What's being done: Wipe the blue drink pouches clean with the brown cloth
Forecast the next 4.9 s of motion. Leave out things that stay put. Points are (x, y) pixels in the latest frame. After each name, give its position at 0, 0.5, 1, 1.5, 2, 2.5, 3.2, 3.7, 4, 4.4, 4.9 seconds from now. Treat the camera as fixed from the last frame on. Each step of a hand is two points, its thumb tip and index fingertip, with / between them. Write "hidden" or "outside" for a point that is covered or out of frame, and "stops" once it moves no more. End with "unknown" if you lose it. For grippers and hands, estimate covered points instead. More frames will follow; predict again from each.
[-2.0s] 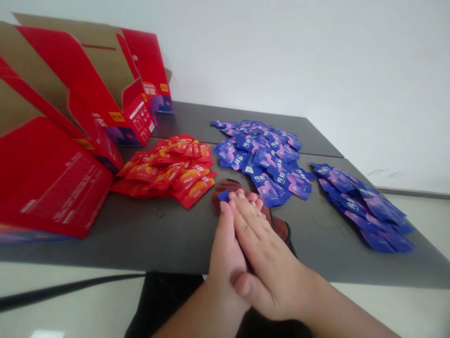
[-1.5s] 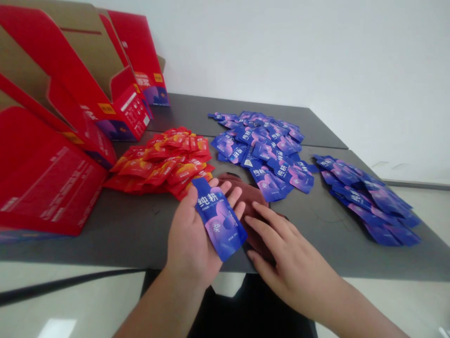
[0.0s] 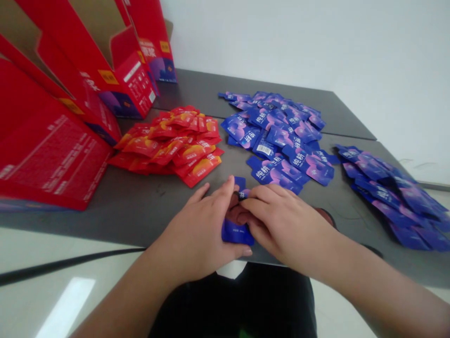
blue drink pouch: (238, 216) (237, 221) (235, 217) (237, 203) (237, 216) (238, 201) (241, 207) (237, 197) (229, 212) (244, 224) (236, 212)
brown cloth: (243, 212) (249, 206) (241, 209) (241, 232) (246, 191) (240, 237) (272, 185) (237, 239) (223, 224) (251, 185) (240, 238)
left hand: (251, 252)/(241, 182) (254, 254)/(241, 189) (254, 251)/(233, 180) (245, 244)/(234, 181) (245, 251)/(229, 181) (236, 244)/(230, 179) (225, 218)/(234, 209) (235, 247)/(239, 192) (236, 248)/(233, 187) (249, 283)/(236, 183) (239, 251)/(240, 188)
right hand: (248, 220)/(243, 216) (250, 218)/(236, 205) (237, 212)/(231, 217) (246, 235)/(233, 236) (244, 195)/(239, 195) (246, 241)/(239, 244) (267, 160)/(262, 158) (236, 241)/(229, 238) (232, 226)/(232, 229) (251, 189)/(246, 189) (244, 240)/(245, 249)

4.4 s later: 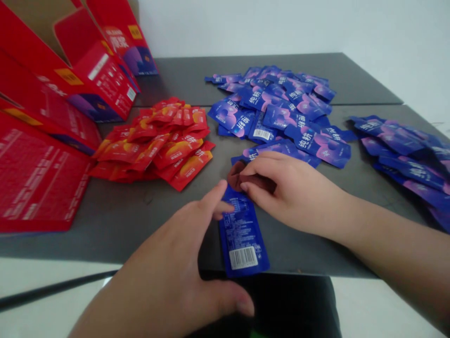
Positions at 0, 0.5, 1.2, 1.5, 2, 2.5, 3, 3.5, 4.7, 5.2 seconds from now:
blue drink pouch: (240, 231) (233, 213) (237, 223) (232, 215) (237, 220) (237, 220) (237, 220) (234, 230) (237, 224) (230, 216)
brown cloth: (250, 179) (240, 250) (258, 202) (238, 237) (274, 197) (281, 211) (287, 219) (246, 227) (252, 198) (250, 238)
left hand: (252, 302)/(225, 182) (241, 257)/(235, 186) (237, 255)/(229, 179) (241, 255)/(227, 175) (240, 253)/(232, 179) (241, 253)/(234, 180) (241, 253)/(233, 179) (244, 256)/(233, 176) (243, 251)/(231, 178) (238, 246)/(231, 179)
right hand: (247, 185)/(242, 186) (241, 250)/(244, 261) (251, 213)/(229, 196) (235, 239)/(230, 240) (264, 201)/(252, 202) (279, 217)/(264, 225) (283, 233)/(263, 238) (234, 230)/(232, 232) (234, 199)/(235, 201) (242, 245)/(236, 251)

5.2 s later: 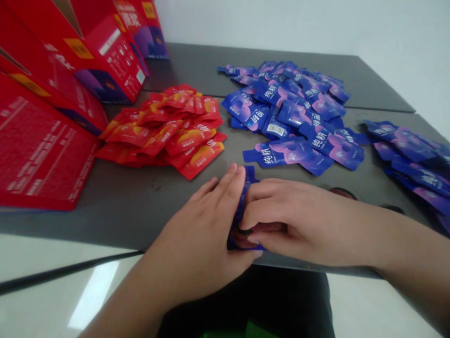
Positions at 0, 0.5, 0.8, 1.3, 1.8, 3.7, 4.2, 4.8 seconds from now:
blue drink pouch: (241, 208) (254, 205) (249, 199) (252, 206) (245, 216) hidden hidden hidden
brown cloth: (257, 233) (267, 173) (271, 170) (274, 168) (300, 203) (335, 191) stops
bunch of blue drink pouches: hidden hidden hidden hidden hidden (337, 89) (357, 43) (340, 49)
left hand: (247, 239)/(246, 171) (251, 238)/(264, 204) (264, 259)/(267, 218) (275, 267)/(263, 211) (228, 250)/(237, 222) (336, 216)/(302, 189) (332, 213)/(305, 187) (337, 213)/(308, 186)
right hand: (255, 237)/(249, 243) (257, 172)/(252, 169) (259, 171)/(252, 163) (260, 169)/(257, 154) (259, 177)/(249, 155) (314, 80)/(314, 79) (331, 52)/(336, 51) unknown

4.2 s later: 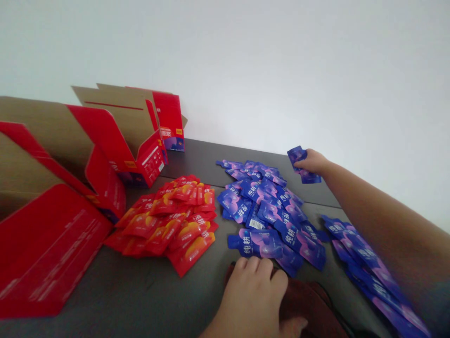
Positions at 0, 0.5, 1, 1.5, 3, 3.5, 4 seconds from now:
bunch of blue drink pouches: (304, 164) (295, 166) (287, 168) (265, 218) (261, 236) (265, 237) (256, 258)
left hand: (305, 329)/(282, 290) (308, 330)/(284, 289) (305, 324)/(284, 289) (254, 244)/(236, 214) (250, 241)/(254, 238) (249, 241)/(250, 243) (247, 245)/(240, 253)

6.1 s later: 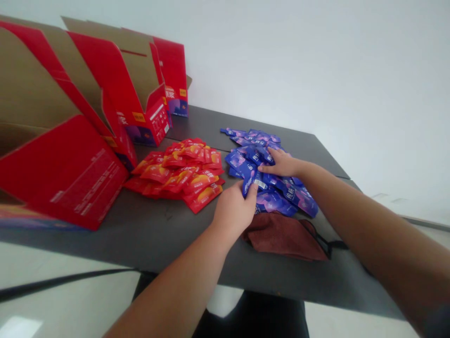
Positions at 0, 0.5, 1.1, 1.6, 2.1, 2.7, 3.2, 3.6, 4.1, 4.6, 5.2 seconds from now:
brown cloth: (283, 236) (268, 237) (271, 232) (285, 265) (263, 214) (254, 279) (256, 234) (244, 270) (256, 231) (254, 274) (253, 248)
blue drink pouch: (248, 179) (239, 186) (238, 212) (247, 251) (242, 251) (250, 235) (251, 254) (252, 234) (251, 252) (253, 238) (251, 260)
left hand: (255, 184)/(254, 187) (242, 179)/(228, 172) (239, 214)/(224, 181) (242, 240)/(245, 220) (252, 291)/(237, 218) (256, 289)/(246, 211) (259, 267)/(247, 216) (250, 265)/(240, 210) (253, 269)/(243, 214) (258, 289)/(246, 214) (258, 285)/(245, 214)
right hand: (257, 165)/(264, 147) (264, 237)/(260, 201) (265, 246)/(257, 215) (283, 274)/(265, 244) (260, 209)/(249, 198) (249, 275)/(242, 276) (252, 226)/(247, 229) (255, 268)/(243, 272) (255, 231)/(252, 235) (253, 273)/(246, 275) (252, 247)/(247, 254)

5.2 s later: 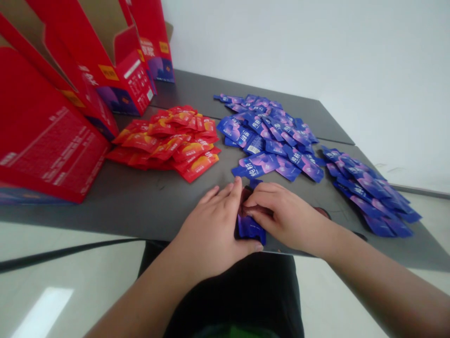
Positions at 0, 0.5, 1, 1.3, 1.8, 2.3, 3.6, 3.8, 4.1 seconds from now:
brown cloth: (253, 207) (265, 183) (254, 230) (252, 216) (256, 198) (276, 192) (273, 198) (250, 240) (246, 221)
blue drink pouch: (250, 223) (252, 216) (254, 203) (252, 220) (253, 221) (253, 219) (255, 221) (253, 205) (250, 209)
left hand: (258, 245)/(244, 180) (259, 245)/(243, 180) (259, 242)/(245, 182) (258, 245)/(244, 183) (259, 245)/(241, 181) (258, 244)/(251, 194) (260, 248)/(230, 187) (254, 243)/(242, 187) (253, 244)/(241, 190)
right hand: (251, 212)/(246, 218) (261, 185)/(255, 188) (252, 239)/(244, 242) (251, 220)/(246, 224) (255, 201)/(251, 207) (263, 181)/(259, 176) (264, 204)/(256, 199) (253, 247)/(245, 252) (249, 232)/(244, 235)

